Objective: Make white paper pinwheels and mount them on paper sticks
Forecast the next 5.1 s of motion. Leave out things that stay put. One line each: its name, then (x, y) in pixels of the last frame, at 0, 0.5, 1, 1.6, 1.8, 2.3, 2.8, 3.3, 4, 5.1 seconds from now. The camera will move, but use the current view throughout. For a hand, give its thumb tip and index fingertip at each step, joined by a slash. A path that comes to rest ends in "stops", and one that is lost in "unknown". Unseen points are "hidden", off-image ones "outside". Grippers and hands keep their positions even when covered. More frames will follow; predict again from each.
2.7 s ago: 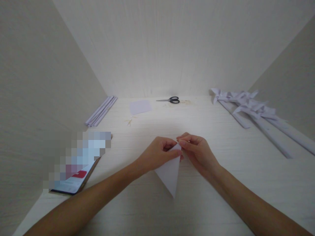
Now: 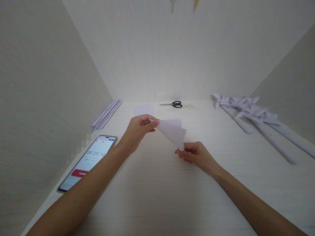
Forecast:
white square paper sheet with diagonal fold: (175, 132) (176, 128) (177, 129) (178, 138) (180, 140) (180, 143) (179, 144) (176, 127) (184, 127) (181, 130)
left hand: (160, 122)/(159, 123) (161, 118)/(163, 111) (160, 117)/(166, 115) (160, 126)/(163, 122) (163, 125)/(163, 124) (167, 131)/(160, 128) (164, 128)/(156, 131) (154, 116)/(154, 116) (168, 135)/(166, 134) (168, 138)/(169, 144)
right hand: (176, 152)/(178, 158) (176, 149)/(174, 157) (177, 151)/(174, 157) (177, 159)/(173, 166) (177, 159)/(172, 166) (177, 163)/(177, 172) (176, 162)/(174, 171) (183, 145)/(177, 152) (202, 128)/(200, 134) (197, 129)/(196, 136)

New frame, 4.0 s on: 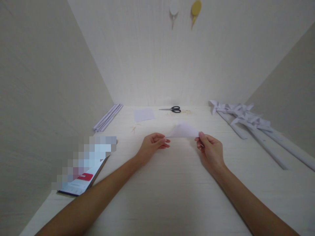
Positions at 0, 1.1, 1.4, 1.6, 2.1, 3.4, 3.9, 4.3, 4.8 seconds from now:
white square paper sheet with diagonal fold: (183, 132) (179, 134) (180, 135) (182, 135) (185, 135) (185, 135) (181, 137) stops
left hand: (167, 139)/(165, 138) (167, 142)/(168, 148) (167, 144)/(169, 151) (168, 144)/(169, 150) (171, 147)/(173, 151) (172, 145)/(175, 152) (175, 148)/(171, 155) (178, 153)/(172, 158) (178, 154)/(171, 158)

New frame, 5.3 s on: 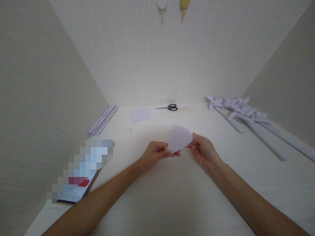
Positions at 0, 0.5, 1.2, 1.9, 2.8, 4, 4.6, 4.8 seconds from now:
left hand: (174, 153)/(173, 156) (176, 151)/(171, 156) (174, 149)/(173, 155) (172, 148)/(172, 154) (176, 153)/(176, 158) (176, 154)/(172, 160) (175, 156)/(170, 163) (172, 155)/(167, 162)
right hand: (191, 134)/(189, 135) (193, 135)/(193, 138) (190, 134)/(189, 139) (182, 138)/(183, 147) (177, 142)/(184, 162) (182, 139)/(188, 158) (185, 135)/(195, 149) (208, 122)/(213, 138)

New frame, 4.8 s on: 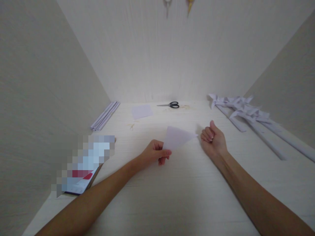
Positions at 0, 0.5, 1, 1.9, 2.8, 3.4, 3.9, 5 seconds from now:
white square paper sheet with diagonal fold: (176, 136) (176, 133) (173, 134) (178, 136) (174, 138) (174, 136) (170, 134) (176, 144)
left hand: (174, 152)/(168, 158) (169, 139)/(166, 145) (170, 139)/(167, 147) (144, 126)/(140, 132) (165, 139)/(158, 148) (160, 133)/(159, 146) (169, 136)/(167, 147) (174, 147)/(165, 158)
right hand: (210, 120)/(214, 136) (187, 132)/(193, 142) (172, 145)/(175, 154) (180, 146)/(187, 154) (178, 149)/(185, 157) (179, 146)/(185, 155) (178, 138)/(182, 147) (186, 133)/(183, 141)

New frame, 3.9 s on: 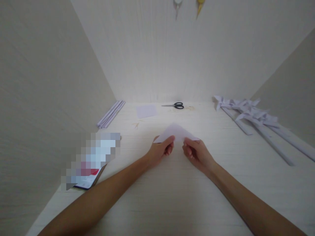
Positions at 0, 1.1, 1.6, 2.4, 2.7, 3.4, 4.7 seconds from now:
white square paper sheet with diagonal fold: (176, 134) (182, 144) (181, 140) (182, 141) (181, 143) (176, 147) (173, 142)
left hand: (175, 136)/(172, 147) (179, 147)/(170, 157) (174, 139)/(172, 152) (168, 132)/(174, 147) (170, 137)/(176, 145) (171, 135)/(172, 141) (172, 139)/(171, 138)
right hand: (184, 138)/(188, 148) (191, 134)/(189, 141) (187, 138)/(189, 141) (186, 142)/(193, 145) (185, 145)/(194, 148) (181, 145)/(180, 141) (178, 157)/(178, 150)

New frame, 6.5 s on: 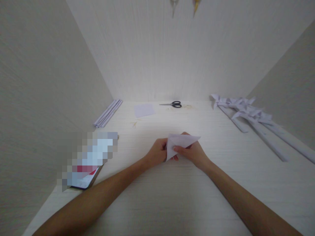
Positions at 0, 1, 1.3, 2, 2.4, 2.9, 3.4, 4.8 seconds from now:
white square paper sheet with diagonal fold: (178, 143) (178, 143) (175, 142) (180, 144) (174, 154) (174, 159) (172, 164) (173, 166)
left hand: (177, 151)/(181, 150) (174, 142)/(180, 146) (174, 138)/(178, 145) (179, 147)/(179, 147) (171, 137)/(175, 142) (171, 137)/(173, 142) (176, 142)/(174, 142) (176, 145)/(173, 144)
right hand: (173, 148)/(180, 142) (174, 145)/(179, 142) (178, 140)/(180, 139) (185, 134)/(184, 140) (177, 143)/(176, 146) (175, 147)/(174, 149) (171, 152)/(169, 153) (171, 148)/(176, 156)

